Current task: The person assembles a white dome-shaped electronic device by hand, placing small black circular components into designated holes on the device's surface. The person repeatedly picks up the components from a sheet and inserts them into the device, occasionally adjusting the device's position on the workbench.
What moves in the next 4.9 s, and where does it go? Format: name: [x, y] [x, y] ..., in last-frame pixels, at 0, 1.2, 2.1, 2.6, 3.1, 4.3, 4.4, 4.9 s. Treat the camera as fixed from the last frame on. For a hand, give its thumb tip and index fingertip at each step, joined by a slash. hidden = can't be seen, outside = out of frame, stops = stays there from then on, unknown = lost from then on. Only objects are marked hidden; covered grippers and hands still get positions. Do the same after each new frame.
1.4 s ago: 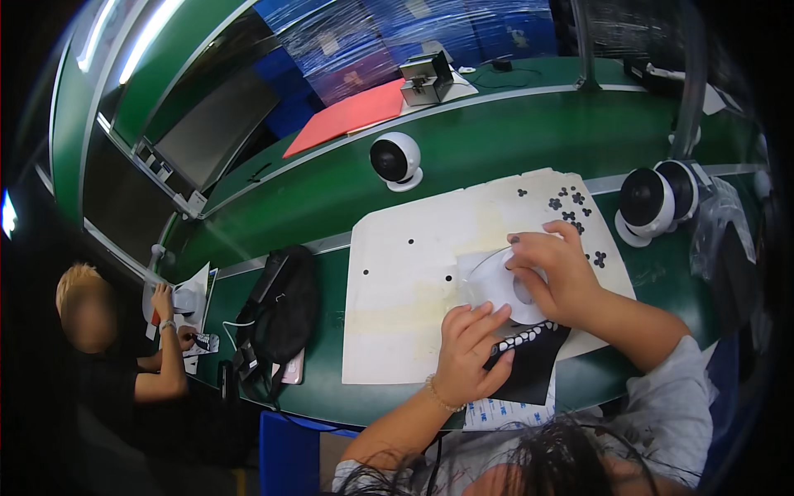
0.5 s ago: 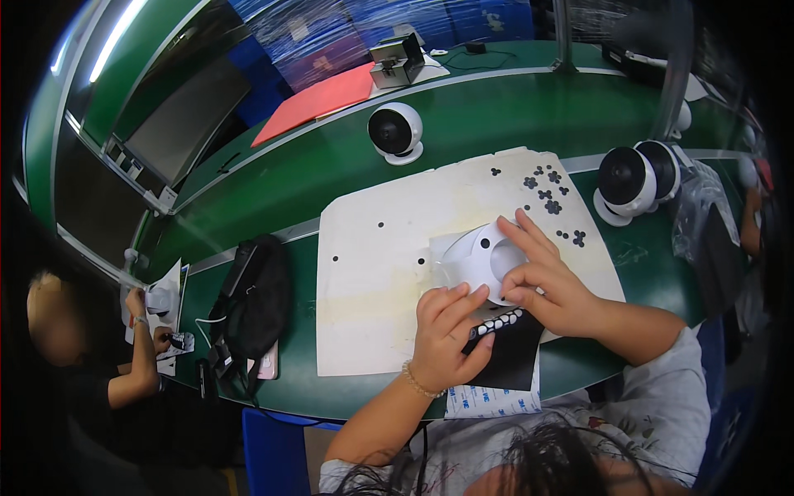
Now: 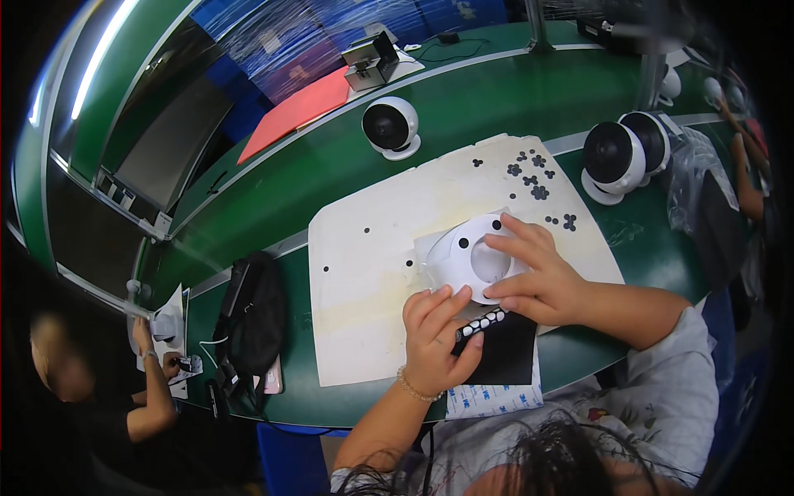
left hand: [475, 332]/[467, 320] [476, 331]/[466, 317] [473, 323]/[462, 315] [476, 331]/[451, 336] [473, 335]/[460, 325] [466, 328]/[449, 294] stops
right hand: [505, 309]/[493, 293] [481, 310]/[466, 245] [509, 310]/[491, 253] [507, 323]/[500, 297] [502, 324]/[494, 304] [518, 281]/[516, 274] [517, 283]/[517, 274] [518, 281]/[510, 272]

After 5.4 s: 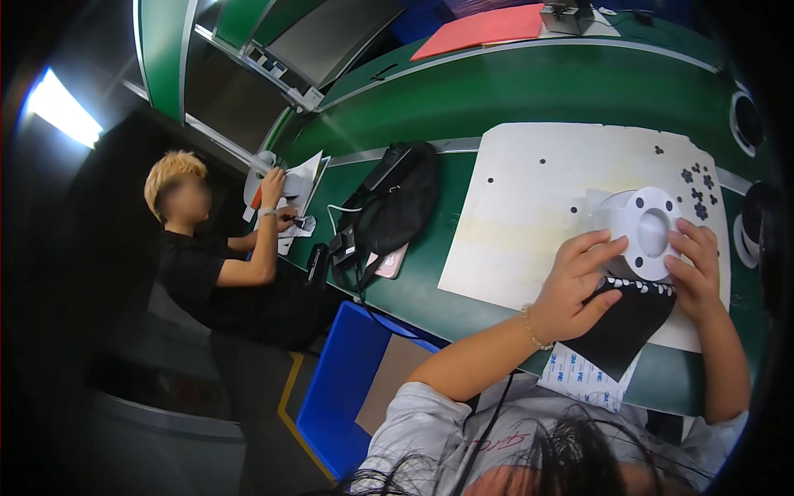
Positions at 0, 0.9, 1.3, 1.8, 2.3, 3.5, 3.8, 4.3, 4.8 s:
white dome-shaped device: [640, 231] [640, 230] [634, 233] [667, 115] [685, 103] [732, 121] stops
white dome-shaped device: [754, 226] [754, 226] [754, 226] [754, 226] [754, 226] [744, 225] [658, 229] [649, 225] [642, 238]
black sheet of adhesive pads: [623, 325] [623, 324] [616, 325] [609, 290] [616, 298] [613, 321] [614, 327] [613, 304] [617, 306]
left hand: [615, 296]/[594, 291] [618, 298]/[597, 292] [619, 301]/[602, 293] [603, 251]/[607, 234] [608, 258]/[612, 251] [613, 309]/[622, 263] [607, 315]/[618, 294] [593, 289]/[593, 265] [593, 297]/[596, 273]
right hand: [672, 268]/[669, 260] [680, 249]/[680, 212] [679, 253]/[673, 223] [677, 138]/[673, 122] [677, 155]/[683, 140] [745, 234]/[755, 220] [687, 194]/[676, 184] [678, 259]/[690, 198] [677, 228]/[674, 204]

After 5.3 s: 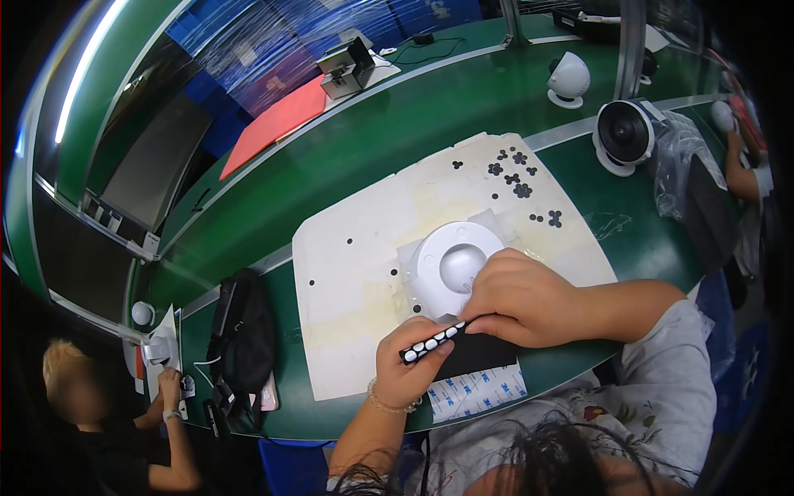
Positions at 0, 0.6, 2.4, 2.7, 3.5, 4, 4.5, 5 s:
black sheet of adhesive pads: [469, 347] [458, 341] [457, 334] [459, 334] [487, 336] stops
left hand: [449, 345]/[447, 326] [434, 337]/[428, 332] [428, 331]/[420, 325] [430, 331]/[422, 326] [457, 350]/[461, 339] [455, 350]/[463, 334] stops
right hand: [479, 334]/[466, 316] [480, 328]/[458, 305] [492, 306]/[464, 301] [495, 318]/[461, 325] [482, 228]/[449, 180] [480, 228]/[448, 186] [467, 248]/[438, 206] [451, 259]/[424, 218]

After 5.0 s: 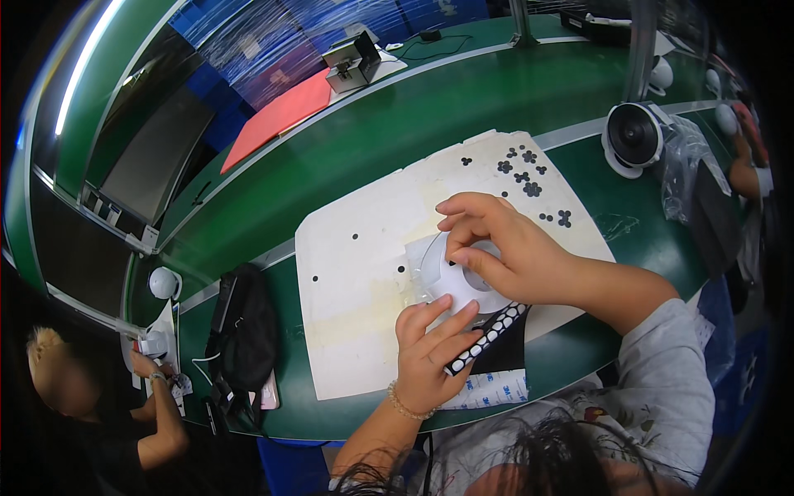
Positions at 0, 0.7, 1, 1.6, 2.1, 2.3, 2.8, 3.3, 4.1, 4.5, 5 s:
white dome-shaped device: [466, 273] [467, 265] [470, 265] [471, 263] [470, 264] [472, 263] [472, 262] [474, 260] [481, 264] stops
black sheet of adhesive pads: [494, 341] [494, 338] [494, 343] [494, 344] [493, 341] [492, 342] [493, 342] [490, 339] [485, 332] [479, 332] [488, 339]
left hand: [467, 348]/[477, 333] [468, 345]/[477, 328] [468, 346]/[476, 328] [468, 343]/[476, 327] [469, 341]/[476, 324] [470, 341]/[475, 325] [467, 343]/[475, 325] [470, 341]/[465, 328] [466, 349]/[449, 338] [460, 346]/[445, 337] [468, 349]/[453, 341]
right hand: [466, 257]/[440, 213] [504, 290]/[488, 267] [499, 301]/[498, 294] [496, 304]/[492, 298] [515, 335]/[493, 297] [514, 338]/[491, 296] [507, 338]/[489, 299] [506, 327]/[502, 292] [522, 315]/[516, 281] [526, 307]/[525, 291] [520, 281]/[516, 275]

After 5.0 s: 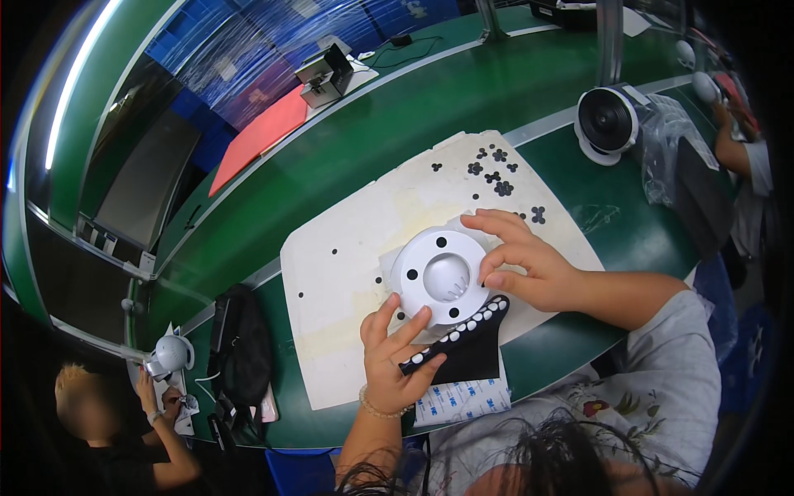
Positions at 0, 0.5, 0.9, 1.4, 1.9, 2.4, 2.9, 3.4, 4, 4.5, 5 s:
white dome-shaped device: [440, 277] [438, 277] [440, 275] [435, 274] [444, 286] [407, 269] [482, 85] [506, 79] stops
white dome-shaped device: [605, 123] [605, 123] [605, 123] [605, 123] [605, 123] [605, 123] [605, 123] [605, 123] [594, 134] [444, 260] [438, 265]
left hand: [445, 355]/[430, 348] [446, 354]/[430, 345] [445, 352]/[429, 345] [443, 349]/[429, 343] [441, 346]/[431, 337] [436, 331]/[389, 283] [441, 316]/[418, 273] [438, 324]/[432, 302] [445, 332]/[444, 309] [450, 345]/[454, 325] [432, 346]/[429, 330]
right hand: [488, 286]/[485, 279] [489, 286]/[483, 275] [492, 292]/[483, 278] [499, 292]/[480, 285] [473, 274]/[462, 265] [480, 228]/[466, 226] [506, 120]/[498, 114] [556, 173]/[554, 158] [599, 155]/[602, 140] [446, 229]/[423, 209] [455, 251]/[433, 210]

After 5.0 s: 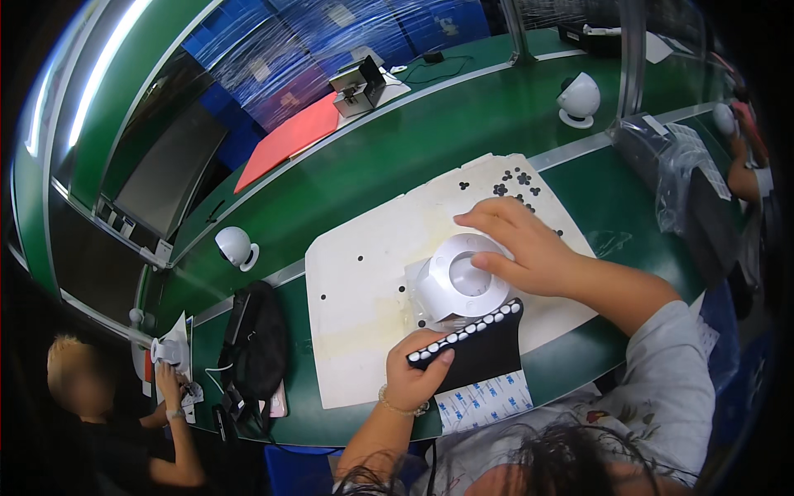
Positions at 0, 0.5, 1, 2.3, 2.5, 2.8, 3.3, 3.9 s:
black sheet of adhesive pads: [475, 346] [464, 340] [461, 340] [460, 349] [463, 349] [448, 359] stops
left hand: [449, 353]/[448, 338] [428, 347]/[424, 337] [430, 343]/[426, 341] [436, 345]/[432, 345] [442, 348]/[437, 346] stops
right hand: [479, 264]/[462, 226] [487, 314]/[460, 286] [499, 306]/[493, 298] [493, 329]/[469, 325] [486, 332]/[464, 312] [485, 346]/[450, 349] [481, 354]/[455, 368] [488, 357]/[467, 368]

